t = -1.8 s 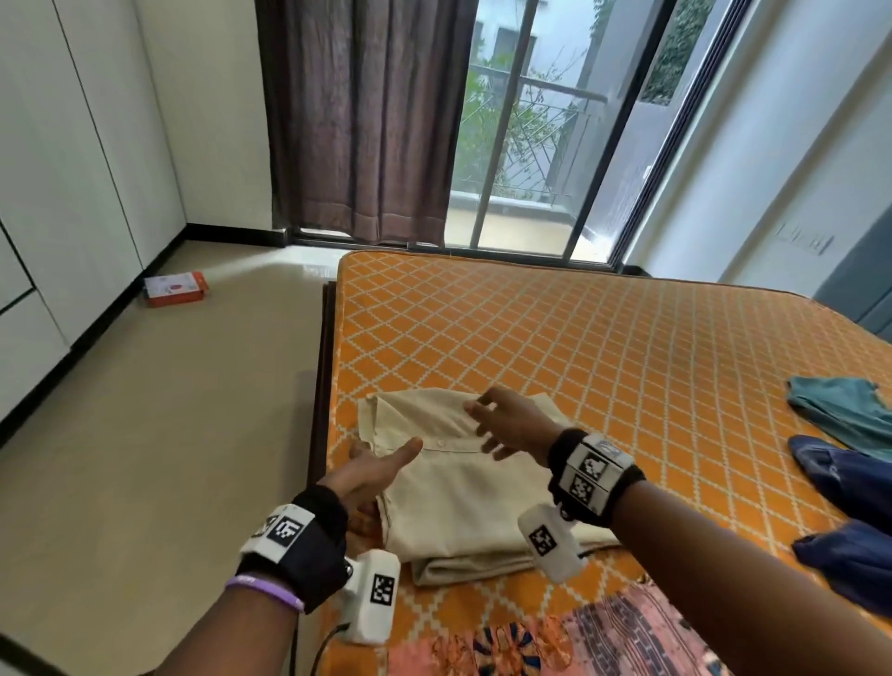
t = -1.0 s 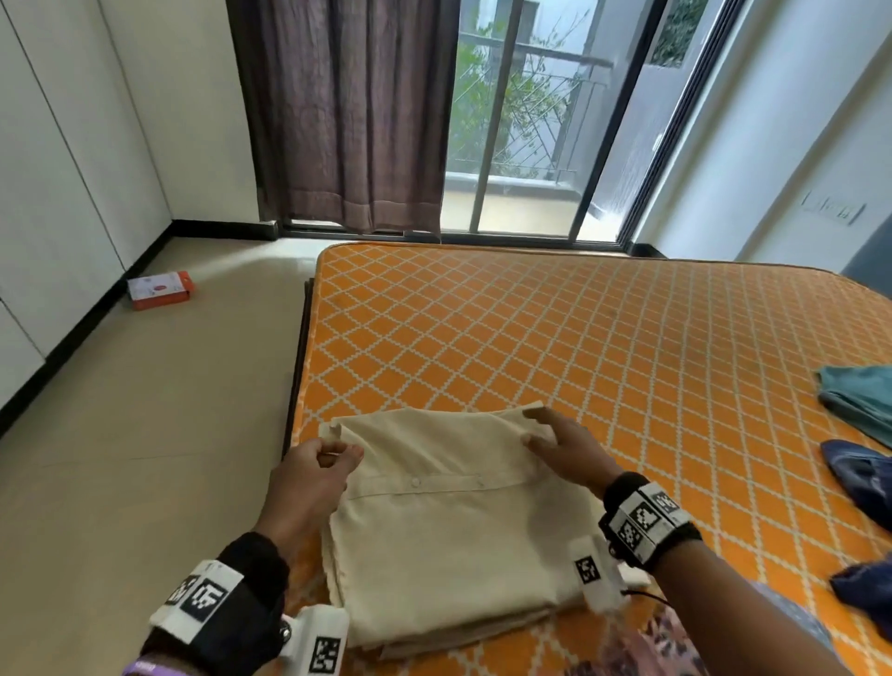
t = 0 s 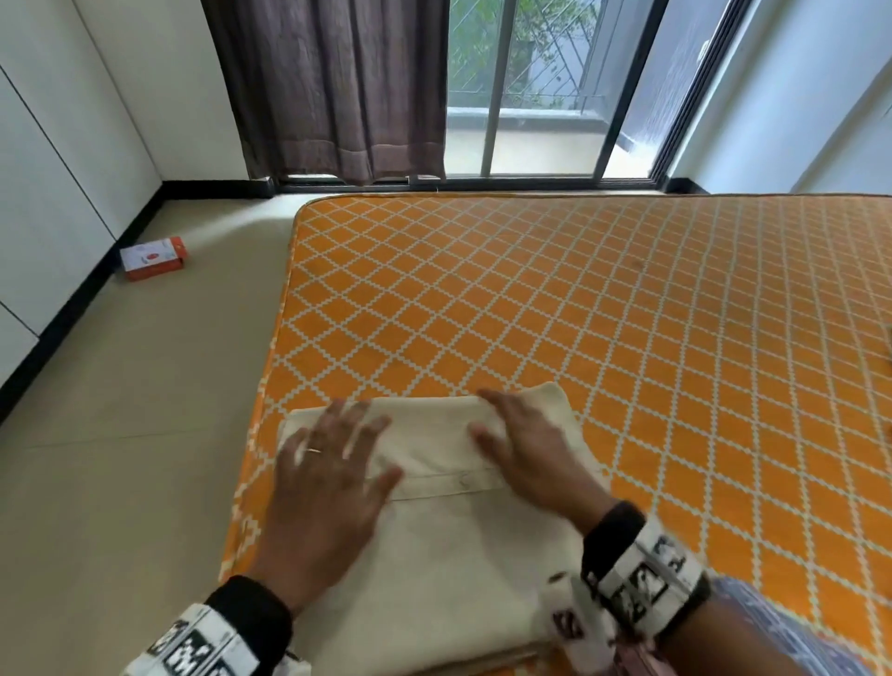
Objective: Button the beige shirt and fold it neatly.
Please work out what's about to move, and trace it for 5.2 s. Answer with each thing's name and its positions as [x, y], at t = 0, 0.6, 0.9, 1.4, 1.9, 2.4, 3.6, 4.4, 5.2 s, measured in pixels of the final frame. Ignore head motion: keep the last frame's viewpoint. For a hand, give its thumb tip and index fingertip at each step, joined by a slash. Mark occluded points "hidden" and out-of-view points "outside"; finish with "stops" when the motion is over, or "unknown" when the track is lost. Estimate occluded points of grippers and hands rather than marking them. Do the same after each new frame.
beige shirt: [439, 530] [439, 530] [442, 532] [465, 525] [467, 527] [469, 525] [450, 512] [629, 337] [446, 553]
left hand: [400, 470]/[393, 426] [324, 482]/[283, 441] [309, 487]/[282, 475] [313, 479]/[290, 511] [289, 480]/[280, 493] [299, 488]/[290, 521] [363, 586]/[308, 496] [346, 510]/[344, 476] [346, 577]/[334, 555]
right hand: [470, 425]/[475, 390] [455, 533]/[472, 463] [505, 532]/[534, 461] [296, 652]/[315, 577] [312, 565]/[310, 501] [313, 511]/[323, 499] [574, 479]/[601, 487] [588, 177]/[605, 232] [384, 596]/[398, 526]

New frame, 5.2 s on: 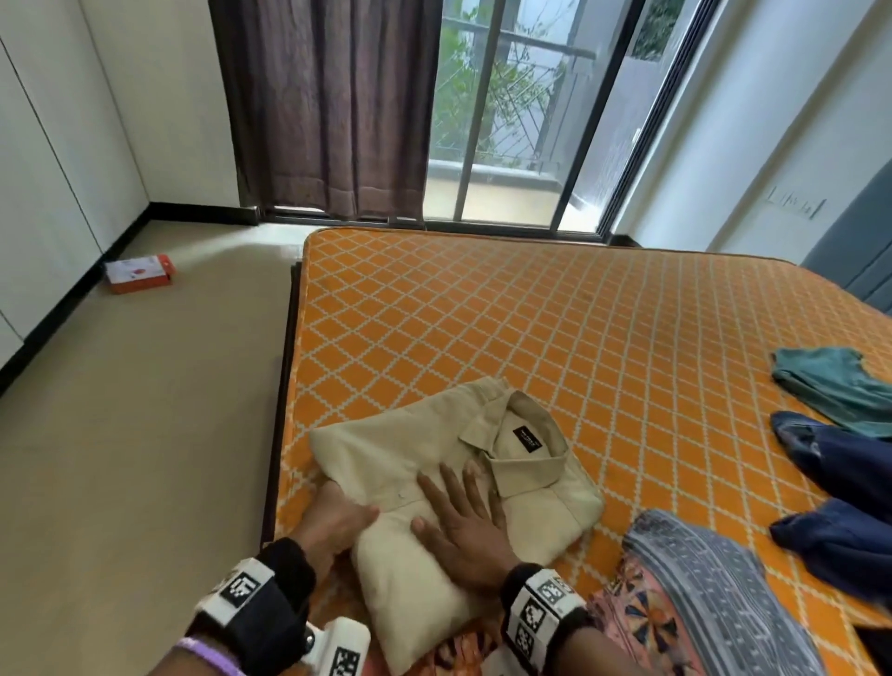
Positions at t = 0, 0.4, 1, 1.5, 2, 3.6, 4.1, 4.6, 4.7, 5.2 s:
beige shirt: [453, 495] [397, 483] [482, 484] [464, 474] [473, 467] outside outside outside outside outside
pile of blue jeans and other clothes: [843, 467] [843, 467] [843, 467] [843, 467] [843, 467] outside [839, 430] [810, 418] stops
left hand: [380, 508]/[369, 493] [316, 451]/[312, 432] [463, 398]/[423, 370] [431, 474]/[375, 457] [465, 476]/[462, 467] outside unknown
right hand: [413, 516]/[417, 473] [371, 512]/[378, 477] [550, 447]/[500, 462] [498, 452]/[496, 444] [472, 484]/[482, 490] outside outside outside outside outside

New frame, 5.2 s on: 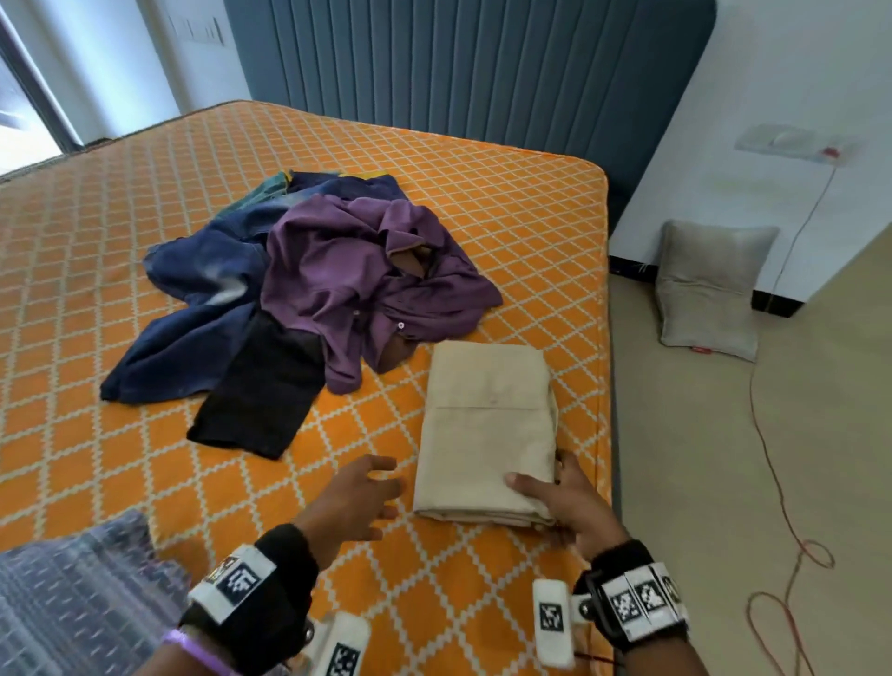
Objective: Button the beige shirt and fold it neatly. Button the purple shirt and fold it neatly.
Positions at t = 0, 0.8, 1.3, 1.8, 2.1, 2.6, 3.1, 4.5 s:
beige shirt: [488, 432] [418, 419] [418, 419] [418, 419] hidden hidden hidden hidden
purple shirt: [369, 279] [369, 279] [322, 250] outside hidden hidden outside outside
left hand: [406, 473]/[398, 461] [155, 357]/[186, 354] [32, 341]/[43, 323] unknown
right hand: [501, 472]/[534, 447] [355, 315]/[364, 263] [174, 211]/[162, 204] unknown

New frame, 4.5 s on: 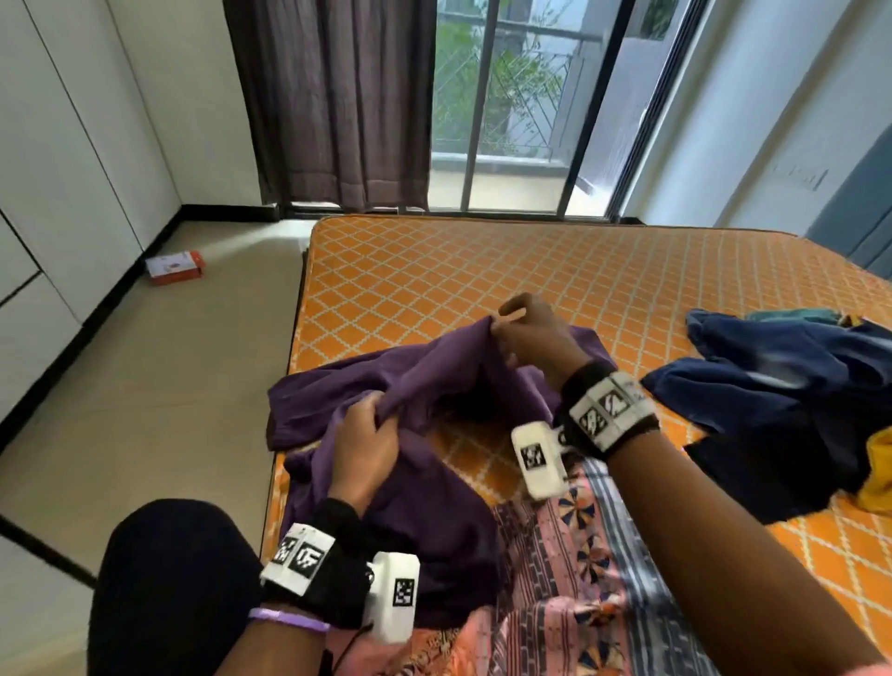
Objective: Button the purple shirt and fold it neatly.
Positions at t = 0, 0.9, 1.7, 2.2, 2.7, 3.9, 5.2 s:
purple shirt: [418, 446] [455, 372] [467, 447] [467, 444] [405, 280] [456, 156] [393, 407]
left hand: [395, 406]/[400, 407] [331, 412]/[353, 382] [336, 392]/[289, 372] [314, 371]/[317, 377] [205, 282]/[215, 274] outside [305, 268]/[282, 287]
right hand: [492, 325]/[498, 316] [651, 278]/[635, 261] [427, 355]/[426, 344] [382, 346]/[386, 350] outside/[372, 42] outside [491, 367]/[465, 288]

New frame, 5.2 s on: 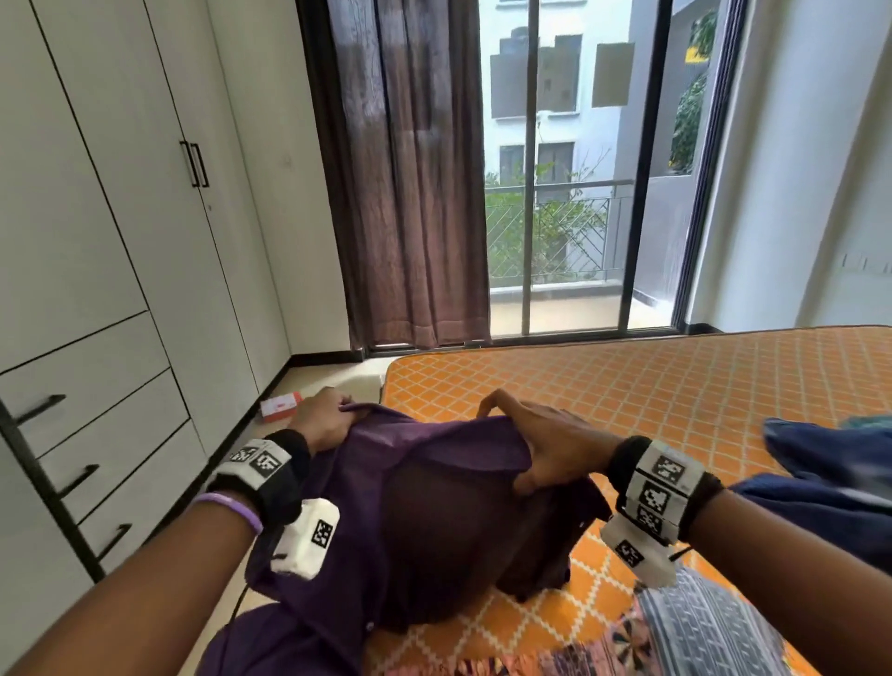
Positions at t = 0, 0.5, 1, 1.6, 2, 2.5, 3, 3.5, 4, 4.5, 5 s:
purple shirt: [432, 523] [470, 523] [484, 519] [473, 531] [461, 526] [457, 514] [475, 492] [522, 482] [532, 481] [540, 462] [521, 336]
left hand: [370, 411]/[352, 427] [425, 433]/[430, 416] [488, 477]/[467, 440] [426, 453]/[441, 409] [356, 437]/[376, 414] [403, 370]/[405, 360] [427, 449]/[430, 452] [436, 409]/[444, 421] [439, 419]/[447, 417] [462, 354]/[495, 350] [355, 55]/[366, 39]
right hand: [511, 485]/[485, 419] [501, 425]/[510, 440] [505, 406]/[504, 426] [527, 424]/[518, 441] [542, 445]/[541, 429] [572, 461]/[570, 457] [555, 362]/[568, 383] [566, 360]/[586, 348] [608, 344]/[614, 355] [664, 325]/[635, 324] [748, 103]/[752, 116]

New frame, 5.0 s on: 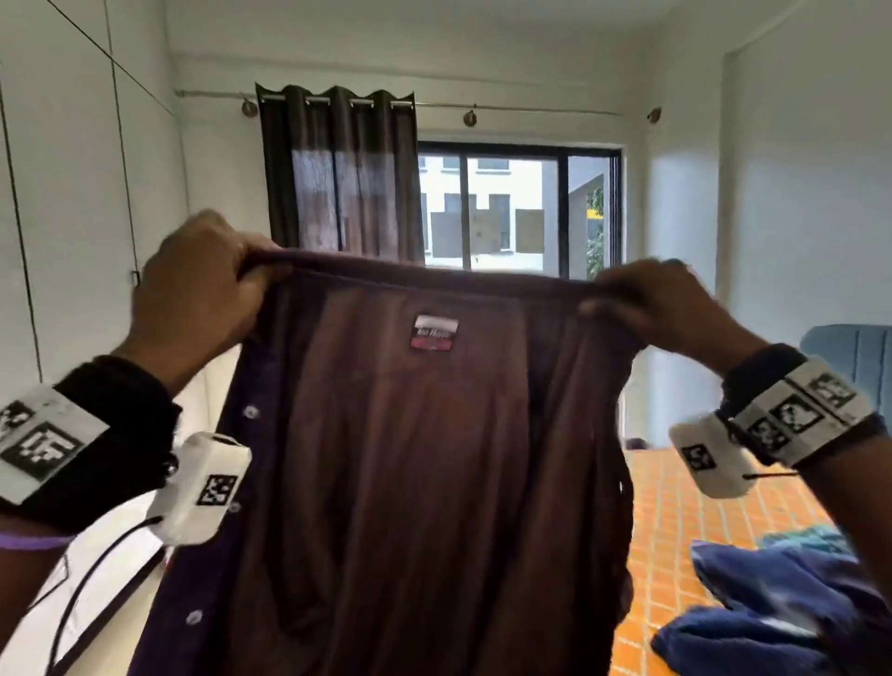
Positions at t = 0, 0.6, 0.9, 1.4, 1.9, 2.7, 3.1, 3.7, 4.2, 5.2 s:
purple shirt: [418, 488] [454, 584] [444, 601] [411, 592] [404, 647] [389, 626] [392, 631] outside outside [379, 675]
left hand: [281, 264]/[292, 251] [234, 548]/[230, 555] [306, 515]/[294, 530] [366, 561]/[360, 557] [305, 666]/outside [245, 668]/outside outside outside outside [252, 661]/[255, 669]

